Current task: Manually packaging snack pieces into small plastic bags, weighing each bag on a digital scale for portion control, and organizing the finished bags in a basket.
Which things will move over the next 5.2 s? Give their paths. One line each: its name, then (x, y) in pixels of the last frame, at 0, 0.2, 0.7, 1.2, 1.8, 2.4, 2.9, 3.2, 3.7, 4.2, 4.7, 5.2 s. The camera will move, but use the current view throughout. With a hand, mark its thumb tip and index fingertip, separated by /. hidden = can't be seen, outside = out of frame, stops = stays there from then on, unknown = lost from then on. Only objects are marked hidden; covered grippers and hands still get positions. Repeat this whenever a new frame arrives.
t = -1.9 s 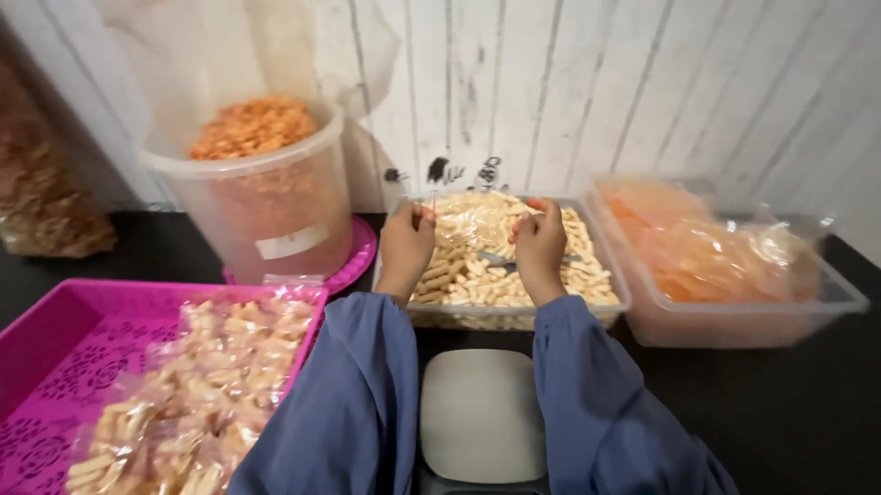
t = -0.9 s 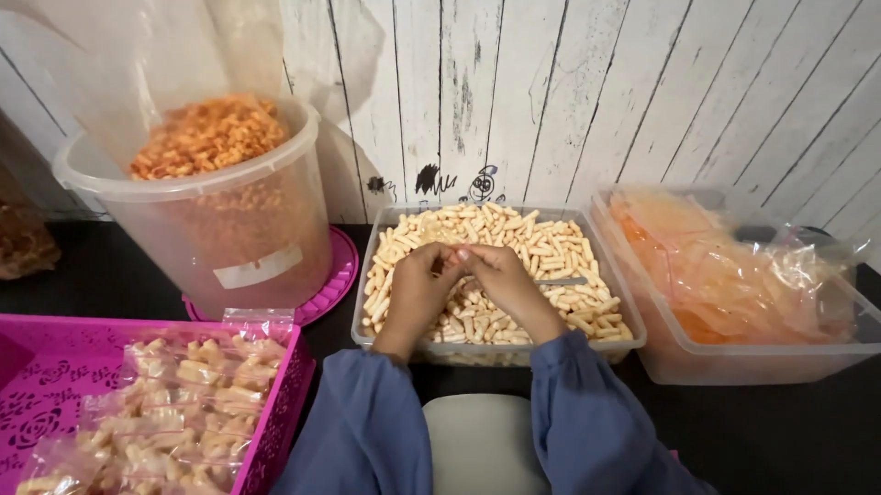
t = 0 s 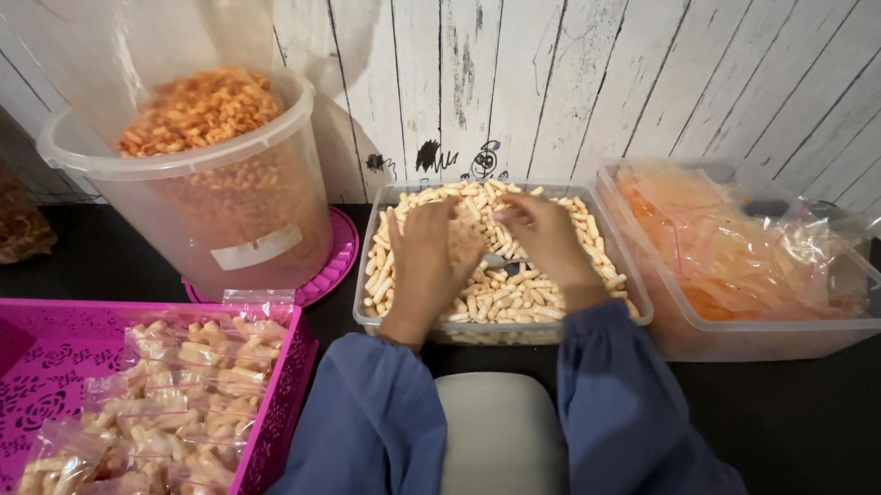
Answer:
small clear zip bag (first): (467, 231) (434, 239) (423, 239) (431, 237) (437, 239) (439, 247) (435, 240) (433, 238) (442, 242) (440, 240) (439, 235) (444, 243)
metal spoon: (512, 261) (512, 261) (515, 248) (527, 249) (523, 212) (504, 207) (537, 246) (536, 246) (530, 210) (520, 200) (539, 247) (536, 204)
left hand: (480, 252)/(460, 202) (453, 239)/(424, 195) (444, 241)/(412, 200) (459, 252)/(416, 198) (464, 254)/(427, 206) (465, 250)/(441, 212) (459, 252)/(428, 201) (455, 253)/(426, 202) (468, 256)/(436, 212) (464, 248)/(435, 211) (465, 247)/(431, 204) (469, 263)/(440, 210)
right hand: (497, 218)/(498, 199) (558, 252)/(557, 239) (562, 254)/(560, 254) (560, 217)/(555, 226) (583, 189)/(572, 196) (539, 176)/(530, 179) (571, 206)/(561, 220) (569, 217)/(555, 228) (587, 178)/(571, 189) (575, 172)/(560, 174) (572, 216)/(558, 229) (597, 175)/(580, 185)

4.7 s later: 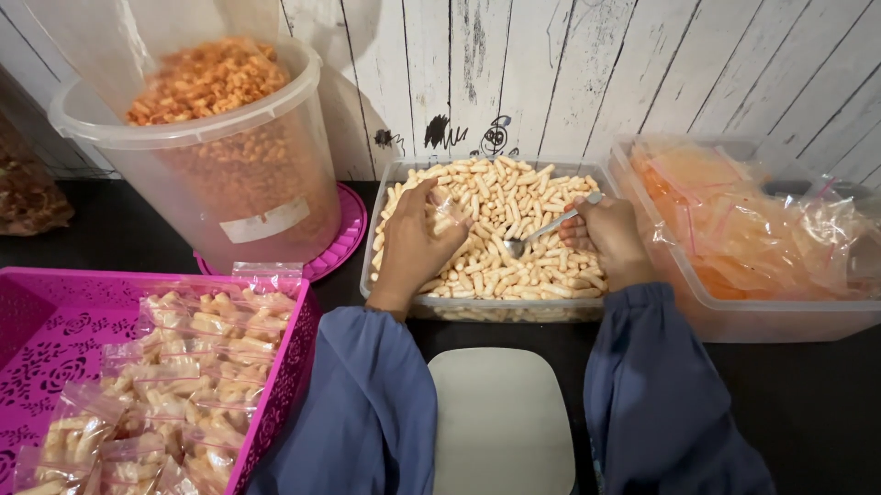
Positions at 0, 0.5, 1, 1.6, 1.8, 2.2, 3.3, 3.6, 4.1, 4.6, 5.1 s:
small clear zip bag (first): (445, 216) (450, 224) (451, 223) (451, 209) (445, 208) (445, 207) (440, 209) (428, 197) (458, 207) (488, 243) (513, 299)
metal spoon: (546, 228) (544, 184) (495, 189) (527, 172) (520, 178) (523, 172) (519, 239) (513, 245) stops
left hand: (471, 228)/(437, 183) (474, 244)/(446, 190) (472, 239)/(446, 186) (470, 223)/(439, 175) (467, 220)/(434, 172) (466, 216)/(432, 168) (463, 213)/(427, 166) (463, 198)/(421, 164) (488, 224)/(453, 180) (498, 258)/(472, 213) (502, 275)/(493, 261)
right hand: (582, 198)/(568, 211) (609, 155)/(591, 166) (529, 162)/(520, 167) (602, 157)/(583, 163) (591, 163)/(576, 170) (602, 158)/(585, 164) (568, 224)/(567, 230) (543, 218)/(564, 206) (468, 236)/(461, 207) (509, 229)/(501, 214) (535, 262)/(528, 255)

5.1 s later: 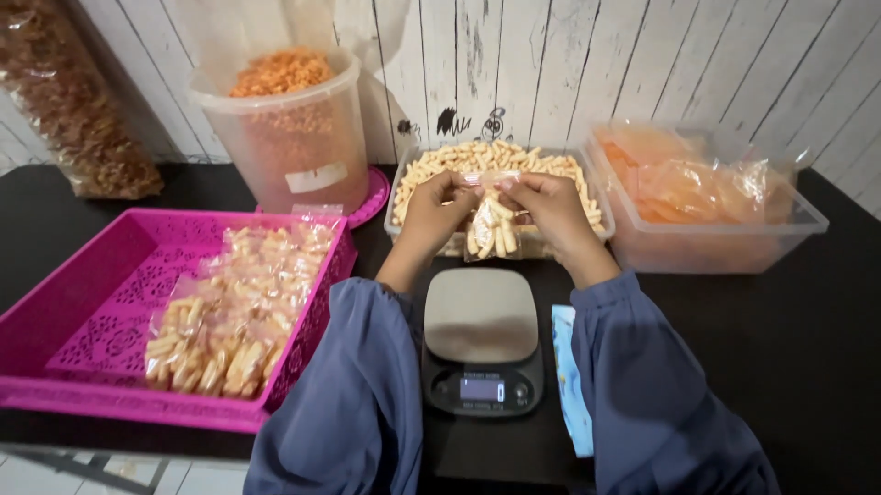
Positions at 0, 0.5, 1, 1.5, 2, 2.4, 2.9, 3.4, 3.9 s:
small clear zip bag (first): (491, 220) (481, 272) (479, 295) (479, 295) (479, 295) (481, 291) (484, 251) (490, 219) (368, 214)
left hand: (480, 193)/(475, 187) (465, 240)/(466, 239) (454, 257)/(440, 244) (398, 251)/(398, 252) (404, 251)/(403, 251) (443, 242)/(440, 236) (497, 220)/(493, 211) (474, 180)/(480, 185) (340, 172)/(350, 179)
right hand: (503, 184)/(501, 184) (497, 243)/(494, 243) (515, 259)/(520, 248) (531, 262)/(532, 257) (525, 266)/(522, 262) (494, 260)/(492, 255) (496, 222)/(496, 220) (513, 190)/(512, 191) (387, 184)/(390, 185)

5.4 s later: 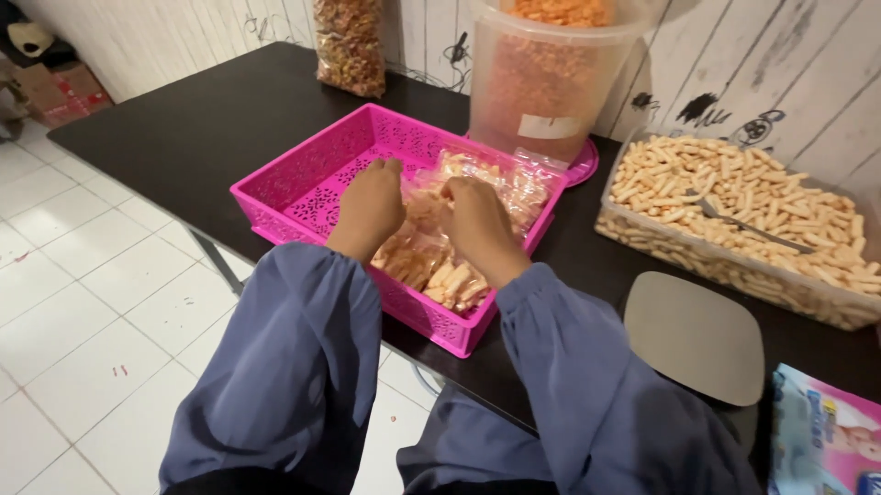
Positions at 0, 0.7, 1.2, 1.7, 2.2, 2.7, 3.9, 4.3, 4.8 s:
small clear zip bag (second): hidden hidden hidden hidden outside outside outside (775, 144) (722, 154)
left hand: (392, 205)/(394, 177) (693, 188)/(684, 160) outside outside outside outside outside (771, 138)/(769, 137) (692, 143)/(687, 135)
right hand: (443, 211)/(443, 200) (750, 187)/(761, 175) outside outside outside outside outside (791, 165)/(796, 166) (746, 180)/(746, 180)

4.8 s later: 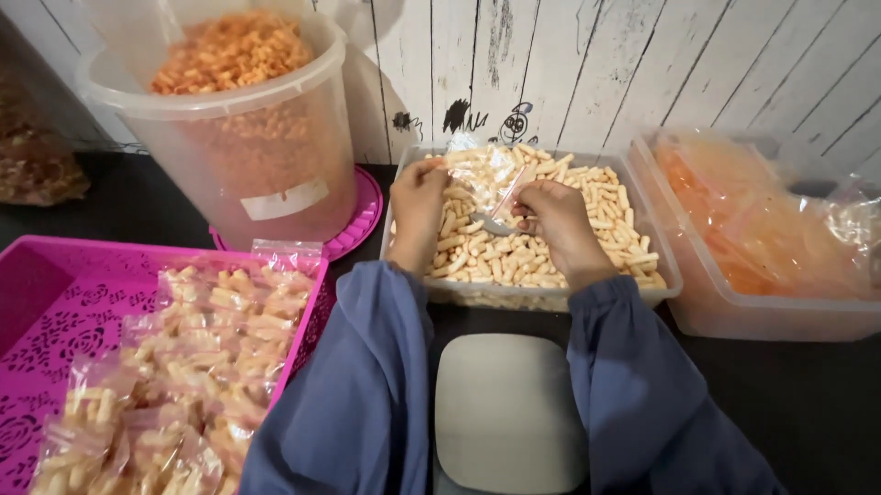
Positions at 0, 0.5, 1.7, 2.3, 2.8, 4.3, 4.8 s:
metal spoon: (507, 230) (507, 230) (507, 230) (507, 230) (521, 222) (562, 172) (531, 171)
small clear zip bag (second): (485, 173) (512, 177) (513, 184) (501, 200) (458, 187) (486, 207) (483, 207)
left hand: (448, 174)/(443, 163) (513, 201)/(509, 185) (507, 213)/(494, 168) (520, 211)/(490, 158) (486, 191)/(446, 150) (505, 228)/(475, 169) (497, 226)/(465, 171)
right hand: (515, 196)/(516, 196) (523, 191)/(522, 189) (521, 190)/(523, 184) (540, 199)/(542, 185) (560, 235)/(561, 235) (611, 148)/(600, 157) (567, 144)/(557, 148)

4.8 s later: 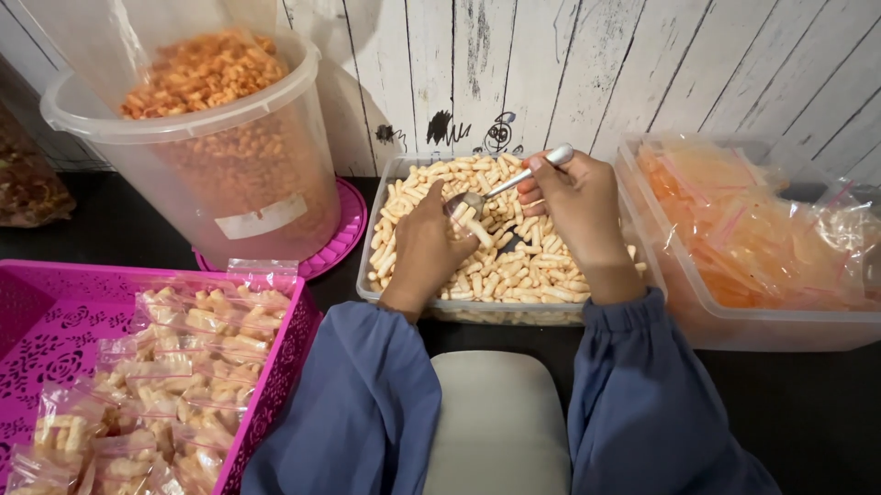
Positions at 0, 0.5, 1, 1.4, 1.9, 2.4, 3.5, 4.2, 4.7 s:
metal spoon: (507, 186) (559, 194) (536, 226) (534, 216) (543, 178) (517, 180) (549, 165) (520, 241) (520, 241)
small clear zip bag (second): (463, 221) (452, 216) (450, 208) (444, 208) (464, 215) (468, 219) (449, 208) (460, 206) (491, 213)
left hand: (476, 241)/(444, 185) (465, 230)/(440, 180) (463, 230)/(434, 170) (458, 225)/(425, 172) (488, 239)/(458, 183) (487, 238)/(454, 182) (477, 216)/(437, 180) (496, 214)/(444, 178) (486, 220)/(481, 188)
right hand: (538, 159)/(530, 163) (593, 168)/(584, 173) (557, 203)/(549, 212) (567, 195)/(555, 203) (587, 156)/(571, 162) (540, 158)/(529, 163) (609, 141)/(592, 145) (508, 200)/(514, 173) (498, 192)/(493, 182)

